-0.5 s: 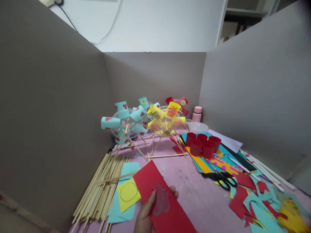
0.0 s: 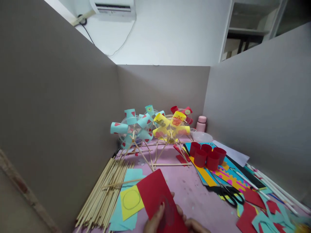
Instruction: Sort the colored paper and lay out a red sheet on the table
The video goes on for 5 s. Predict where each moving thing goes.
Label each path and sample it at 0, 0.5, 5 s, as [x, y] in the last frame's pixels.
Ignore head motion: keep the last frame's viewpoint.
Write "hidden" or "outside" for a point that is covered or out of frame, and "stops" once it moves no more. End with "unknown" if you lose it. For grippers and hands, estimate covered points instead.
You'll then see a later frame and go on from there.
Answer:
small stack of red paper sheets: [182, 226] outside [176, 159]

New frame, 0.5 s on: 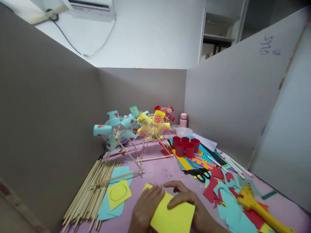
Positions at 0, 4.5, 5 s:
small stack of red paper sheets: [170, 211] [158, 154] [158, 154]

